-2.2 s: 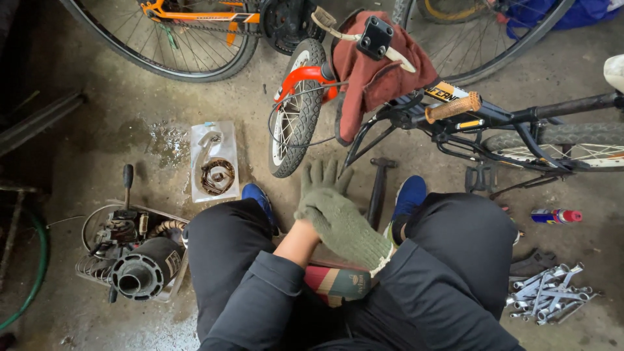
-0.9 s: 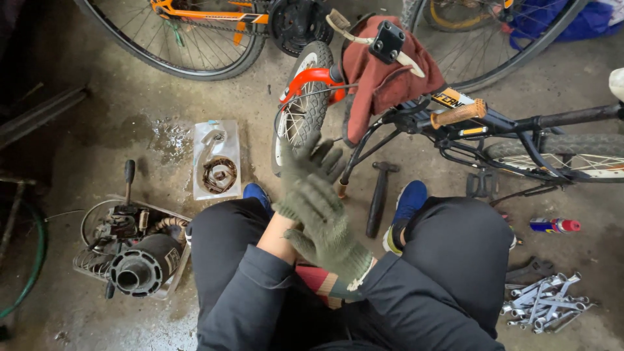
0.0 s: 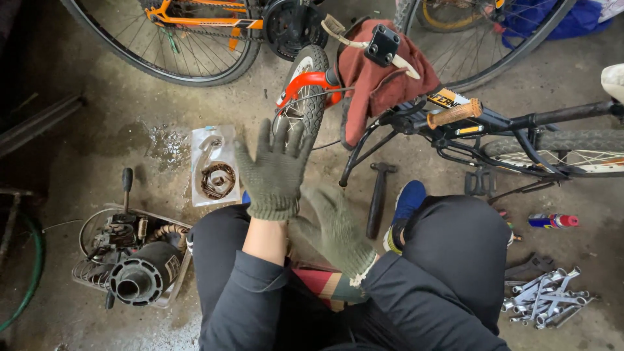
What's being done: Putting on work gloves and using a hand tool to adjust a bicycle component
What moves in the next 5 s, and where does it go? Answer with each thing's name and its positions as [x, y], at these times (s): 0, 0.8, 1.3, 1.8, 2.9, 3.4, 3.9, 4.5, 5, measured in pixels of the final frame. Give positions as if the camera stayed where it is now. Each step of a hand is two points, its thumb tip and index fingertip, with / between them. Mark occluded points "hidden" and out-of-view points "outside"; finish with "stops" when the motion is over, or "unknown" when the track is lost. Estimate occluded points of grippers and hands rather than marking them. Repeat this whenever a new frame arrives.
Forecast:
old white toothbrush: [366, 45] [366, 45] [366, 45] [366, 45] [366, 45] [366, 45] [366, 45] [381, 52] [394, 59]
left hand: [234, 142]/[265, 121] [246, 154]/[277, 132] [218, 145]/[256, 111] [232, 151]/[267, 122] [285, 148]/[314, 126] [287, 161]/[305, 152] [350, 114]/[335, 79] [378, 88]/[398, 34] [376, 79]/[391, 48]
right hand: [294, 209]/[300, 182] [316, 205]/[315, 197] [295, 228]/[298, 203] [295, 221]/[292, 221] [270, 246]/[267, 219] [301, 213]/[290, 192] [405, 75]/[410, 38] [394, 78]/[397, 49] [392, 77]/[393, 49]

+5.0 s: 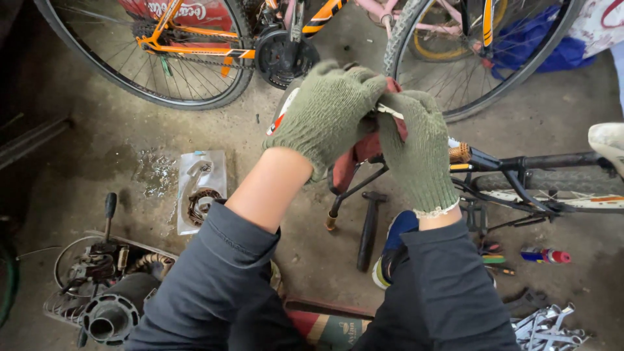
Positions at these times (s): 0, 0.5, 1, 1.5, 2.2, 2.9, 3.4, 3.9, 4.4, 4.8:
black metal stem clamp: [363, 93] [355, 95] [293, 97] [297, 110] [311, 118] [300, 111] [301, 113] [267, 101] [285, 113] [291, 114]
old white toothbrush: [384, 108] [377, 104] [413, 72] [331, 114] [325, 117] [314, 126] [308, 132] [293, 143] [308, 127] [309, 124]
left hand: [366, 119]/[382, 90] [362, 105]/[370, 52] [270, 99]/[283, 73] [278, 104]/[298, 79] [310, 111]/[308, 89] [297, 126]/[307, 96] [282, 120]/[289, 97] [257, 112]/[268, 84] [289, 117]/[294, 94] [293, 106]/[289, 92]
right hand: [383, 119]/[384, 92] [387, 115]/[382, 95] [399, 100]/[407, 81] [345, 156]/[342, 131] [335, 165]/[334, 132] [326, 182]/[319, 151] [315, 183]/[312, 150] [313, 196]/[305, 164] [318, 182]/[313, 152] [319, 175]/[316, 145]

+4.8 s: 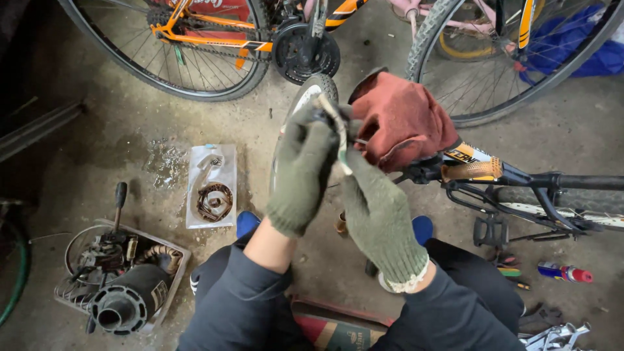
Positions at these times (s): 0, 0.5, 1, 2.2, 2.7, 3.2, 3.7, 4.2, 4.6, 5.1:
black metal stem clamp: [322, 119] [314, 106] [300, 107] [299, 108] [315, 116] [329, 116] [313, 112] [321, 114] [326, 121] [343, 133]
old white toothbrush: [341, 132] [331, 139] [321, 152] [323, 154] [342, 135] [343, 134] [329, 153] [336, 149] [340, 141] [352, 141]
left hand: [325, 111]/[319, 95] [310, 112]/[306, 90] [285, 113]/[295, 88] [297, 114]/[300, 89] [311, 120]/[307, 99] [318, 124]/[319, 100] [306, 119]/[319, 100] [312, 128]/[319, 95] [321, 127]/[320, 105] [346, 135]/[340, 113]
right hand: [344, 185]/[343, 153] [336, 188]/[332, 154] [325, 195]/[325, 174] [329, 198]/[330, 176] [346, 180]/[348, 150] [342, 184]/[342, 158] [335, 201]/[331, 186] [336, 203]/[333, 186] [340, 206]/[334, 180] [341, 204]/[340, 184]

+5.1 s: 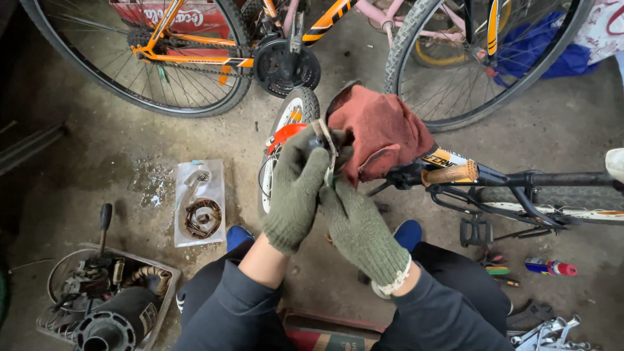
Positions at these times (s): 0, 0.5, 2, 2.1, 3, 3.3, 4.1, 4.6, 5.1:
black metal stem clamp: [320, 142] [298, 129] [305, 126] [295, 125] [314, 136] [293, 132] [306, 137] [303, 130] [280, 127]
old white toothbrush: [331, 148] [315, 166] [320, 160] [314, 163] [328, 153] [314, 168] [327, 157] [320, 164] [312, 165]
left hand: [321, 144]/[315, 123] [292, 137]/[296, 116] [304, 138]/[299, 113] [296, 135]/[293, 114] [304, 138]/[304, 116] [275, 135]/[288, 111] [306, 149]/[305, 119] [296, 138]/[295, 116] [261, 125]/[276, 108]
right hand: [325, 211]/[323, 192] [318, 228]/[308, 200] [324, 232]/[310, 207] [323, 225]/[312, 203] [320, 209]/[314, 196] [321, 231]/[309, 208] [321, 216]/[312, 197] [316, 218]/[310, 199] [316, 202]/[324, 206]

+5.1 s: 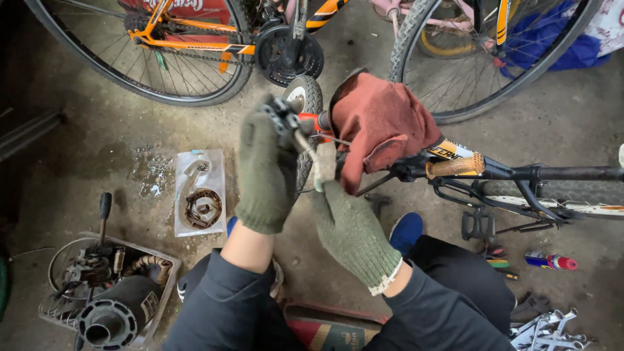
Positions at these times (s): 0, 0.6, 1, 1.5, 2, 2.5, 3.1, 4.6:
black metal stem clamp: [282, 116] [316, 133] [318, 134] [298, 121] [286, 121] [290, 123] [311, 136] [306, 141]
old white toothbrush: [313, 157] [338, 135] [336, 138] [320, 147] [307, 162] [310, 157] [370, 155] [328, 148]
left hand: [262, 114]/[278, 96] [300, 130]/[302, 111] [303, 129]/[301, 110] [287, 123]/[290, 104] [271, 116]/[283, 106] [272, 120]/[281, 103] [289, 127]/[302, 112] [288, 139]/[300, 110]
right hand: [316, 195]/[324, 199] [326, 182]/[336, 173] [332, 199]/[328, 178] [319, 198]/[325, 183] [312, 204]/[317, 204] [311, 202]/[316, 199] [332, 185]/[353, 155] [331, 193]/[326, 191]

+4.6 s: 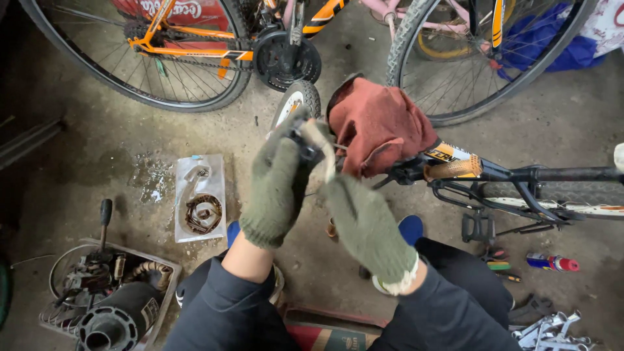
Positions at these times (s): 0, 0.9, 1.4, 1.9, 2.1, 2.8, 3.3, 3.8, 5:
old white toothbrush: [328, 149] [322, 145] [328, 141] [316, 154] [323, 146] [325, 141] [325, 143] [321, 152] [323, 153]
left hand: [287, 141]/[299, 113] [287, 127]/[297, 103] [299, 121]/[312, 115] [289, 131]/[294, 115] [293, 136]/[295, 118] [290, 138]/[294, 114] [282, 124]/[292, 104] [274, 137]/[296, 114] [288, 136]/[302, 117]
right hand: [331, 194]/[326, 192] [325, 198]/[320, 179] [324, 179]/[324, 186] [318, 205]/[314, 199] [318, 195]/[317, 188] [322, 205]/[321, 184] [323, 193]/[324, 188] [322, 206]/[318, 186] [317, 203]/[315, 206]

